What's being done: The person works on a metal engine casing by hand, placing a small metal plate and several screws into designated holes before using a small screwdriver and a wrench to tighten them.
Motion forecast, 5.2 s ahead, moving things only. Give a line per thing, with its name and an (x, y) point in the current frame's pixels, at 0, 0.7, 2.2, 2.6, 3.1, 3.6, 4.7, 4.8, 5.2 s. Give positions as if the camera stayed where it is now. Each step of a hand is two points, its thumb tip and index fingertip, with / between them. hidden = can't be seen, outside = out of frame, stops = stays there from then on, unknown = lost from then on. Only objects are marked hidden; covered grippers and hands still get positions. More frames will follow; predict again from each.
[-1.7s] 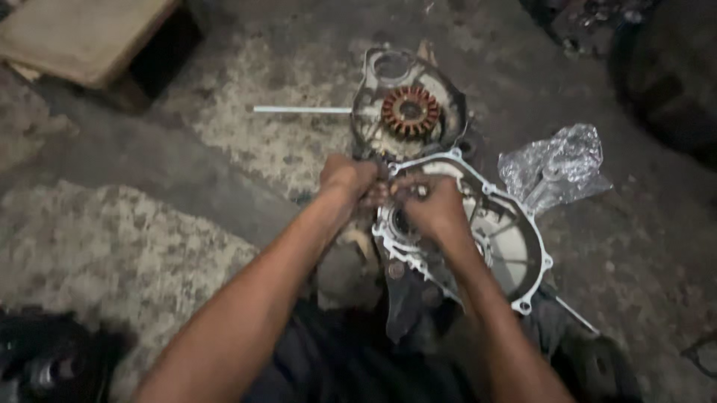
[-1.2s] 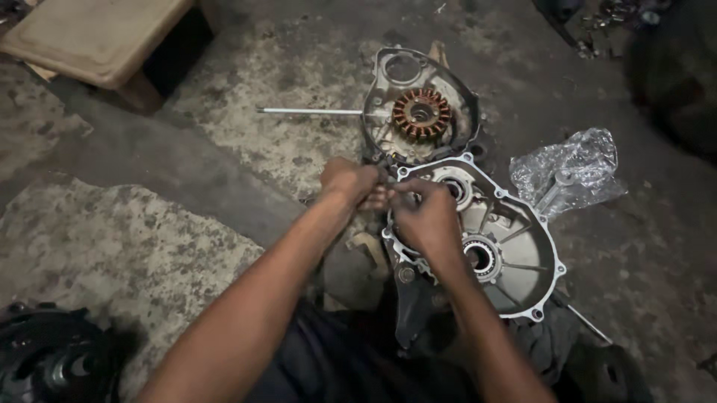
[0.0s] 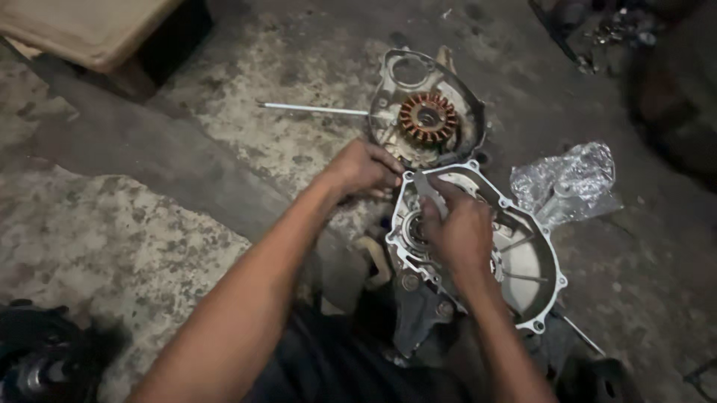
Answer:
flat metal scraper blade: (429, 193) (439, 181) (402, 132) (426, 122) (468, 140) (450, 151) (439, 157) (431, 158) (417, 161)
left hand: (396, 178)/(400, 171) (395, 186)/(414, 167) (406, 166)/(396, 156) (413, 163)/(412, 149) (401, 153)/(405, 147) (394, 155)/(398, 151) (394, 160)/(400, 153) (398, 163)/(408, 155) (390, 198)/(394, 196)
right hand: (425, 196)/(433, 173) (436, 194)/(440, 179) (455, 176)/(457, 161) (450, 174)/(451, 162) (446, 158)/(454, 163) (429, 170)/(436, 170) (420, 179)/(427, 184) (416, 181)/(421, 176) (410, 196)/(416, 190)

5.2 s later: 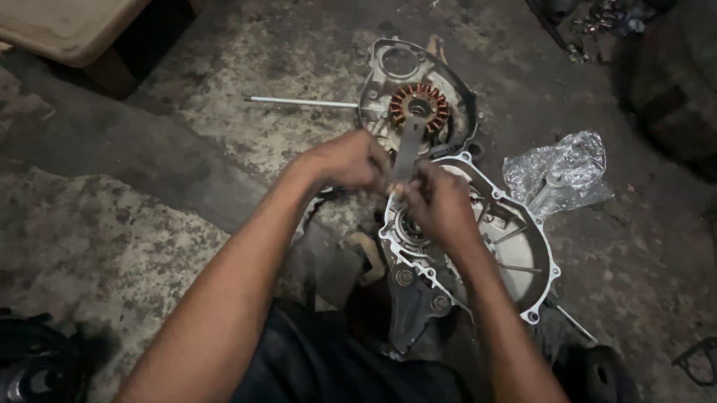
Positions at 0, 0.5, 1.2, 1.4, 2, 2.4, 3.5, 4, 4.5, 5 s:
flat metal scraper blade: (407, 154) (404, 148) (394, 178) (400, 165) (399, 186) (410, 203) hidden (461, 244) (448, 254) (434, 263)
left hand: (380, 193)/(383, 191) (396, 172)/(389, 169) (392, 193)/(383, 194) (384, 193)/(382, 192) (385, 204)/(384, 208) (368, 192)/(375, 194) (391, 228)/(388, 218) (432, 258)/(425, 244) (419, 217)/(412, 208) (390, 190)/(392, 184)
right hand: (400, 191)/(406, 184) (396, 189)/(408, 176) (392, 211)/(400, 202) (392, 215)/(401, 202) (396, 217)/(401, 209) (405, 234)/(409, 227) (439, 256)/(427, 244) (434, 269)/(436, 255) (427, 263)/(424, 249) (436, 272)/(425, 258)

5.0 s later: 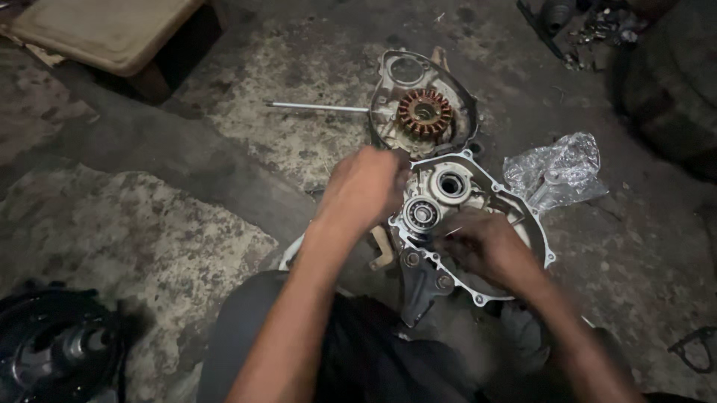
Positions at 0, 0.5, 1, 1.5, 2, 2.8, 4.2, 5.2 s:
flat metal scraper blade: (438, 243) (426, 252) (425, 250) (428, 255) (430, 251) (434, 251) (424, 226) (423, 156)
left hand: (400, 177)/(401, 173) (400, 173)/(400, 168) (395, 181)/(395, 178) (397, 187)/(397, 183) (394, 195)/(396, 186) (392, 192)/(393, 189) (399, 153)/(400, 146) (388, 127)/(403, 111)
right hand: (439, 251)/(430, 238) (420, 253)/(409, 234) (421, 249)/(413, 232) (417, 250)/(410, 232) (416, 252)/(413, 232) (434, 235)/(415, 229) (410, 227)/(407, 220) (410, 179)/(418, 178)

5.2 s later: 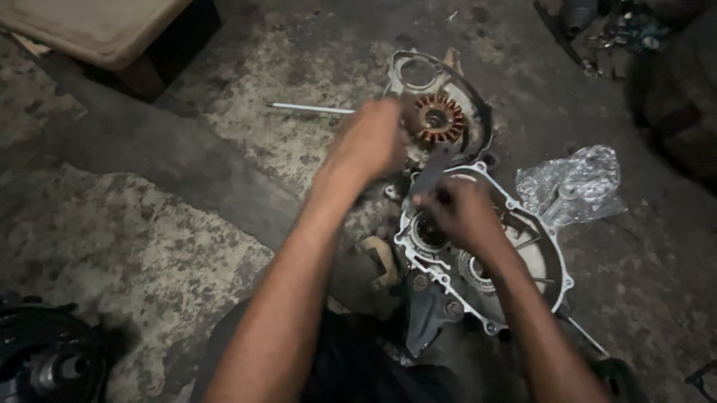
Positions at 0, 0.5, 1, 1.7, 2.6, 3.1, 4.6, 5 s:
flat metal scraper blade: (431, 171) (435, 170) (475, 155) (486, 152) (397, 144) (391, 145) (392, 139) (397, 138)
left hand: (394, 140)/(411, 123) (386, 148)/(390, 133) (386, 156)/(388, 146) (391, 172)/(391, 162) (397, 147)/(385, 136) (386, 153)/(382, 149) (394, 152)/(378, 148) (396, 149)/(389, 138)
right hand: (416, 196)/(424, 195) (411, 202)/(416, 200) (451, 166)/(450, 174) (460, 161)/(470, 161) (411, 168)/(409, 154) (409, 170)/(410, 160) (416, 171)/(414, 161) (421, 168)/(415, 157)

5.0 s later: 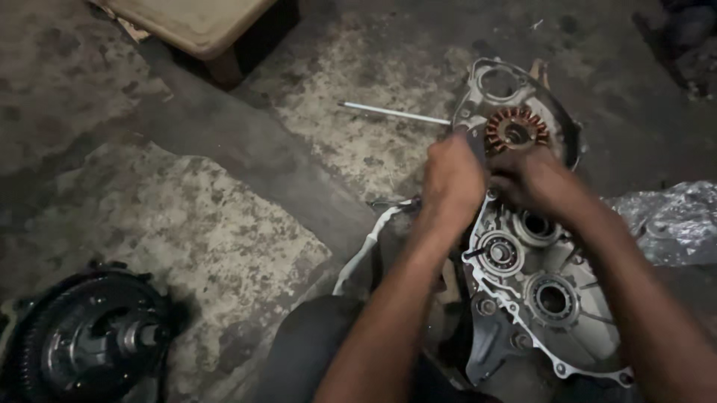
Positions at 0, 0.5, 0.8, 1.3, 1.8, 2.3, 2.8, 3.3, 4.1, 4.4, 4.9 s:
flat metal scraper blade: (474, 151) (475, 153) (474, 156) (472, 156) (472, 156) (474, 152) (479, 150) (484, 138) (541, 162) (523, 186) (524, 184)
left hand: (476, 164)/(468, 151) (482, 167)/(467, 158) (468, 160)/(467, 156) (473, 165)/(462, 157) (479, 169)/(466, 152) (483, 172)/(468, 149) (480, 170)/(469, 140) (484, 165)/(475, 125) (493, 153)/(490, 148) (501, 181)/(504, 171) (489, 162)/(488, 154)
right hand: (496, 186)/(490, 173) (494, 186)/(489, 173) (490, 189)/(489, 175) (489, 189)/(492, 176) (495, 188)/(488, 174) (497, 188)/(492, 174) (498, 187)/(493, 175) (498, 176)/(493, 157) (518, 190)/(531, 185) (499, 214)/(513, 207) (505, 205)/(521, 208)

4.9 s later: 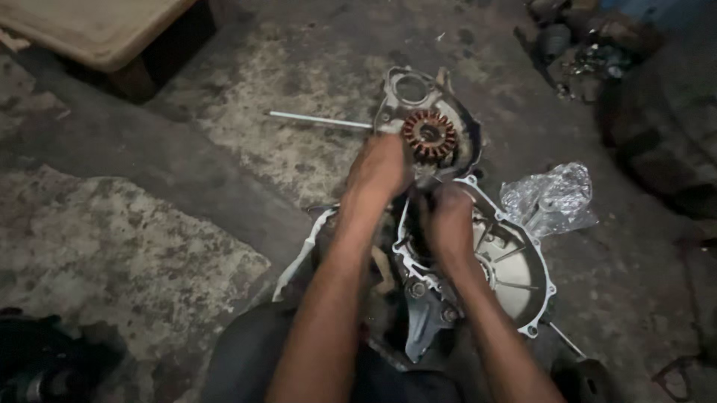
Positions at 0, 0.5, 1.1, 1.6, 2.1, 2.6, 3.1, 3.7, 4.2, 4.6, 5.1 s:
flat metal scraper blade: (431, 176) (499, 155) (481, 155) (467, 155) (491, 165) (518, 176) (529, 175) (602, 189) (600, 190) (530, 200) (530, 195)
left hand: (400, 158)/(399, 152) (395, 170)/(397, 169) (405, 274)/(399, 262) (365, 319)/(368, 301) (394, 155)/(396, 155) (425, 177)/(425, 177) (425, 219)/(437, 178) (415, 202)/(430, 186) (419, 208)/(448, 182) (426, 201)/(441, 186) (426, 198)/(423, 191)
right hand: (418, 195)/(431, 196) (464, 163)/(480, 165) (439, 183)/(456, 188) (449, 175)/(460, 174) (439, 185)/(449, 185) (477, 186)/(480, 196) (488, 185)/(486, 199) (553, 188)/(550, 191) (555, 194)/(551, 199) (498, 219)/(508, 223) (502, 212)/(514, 220)

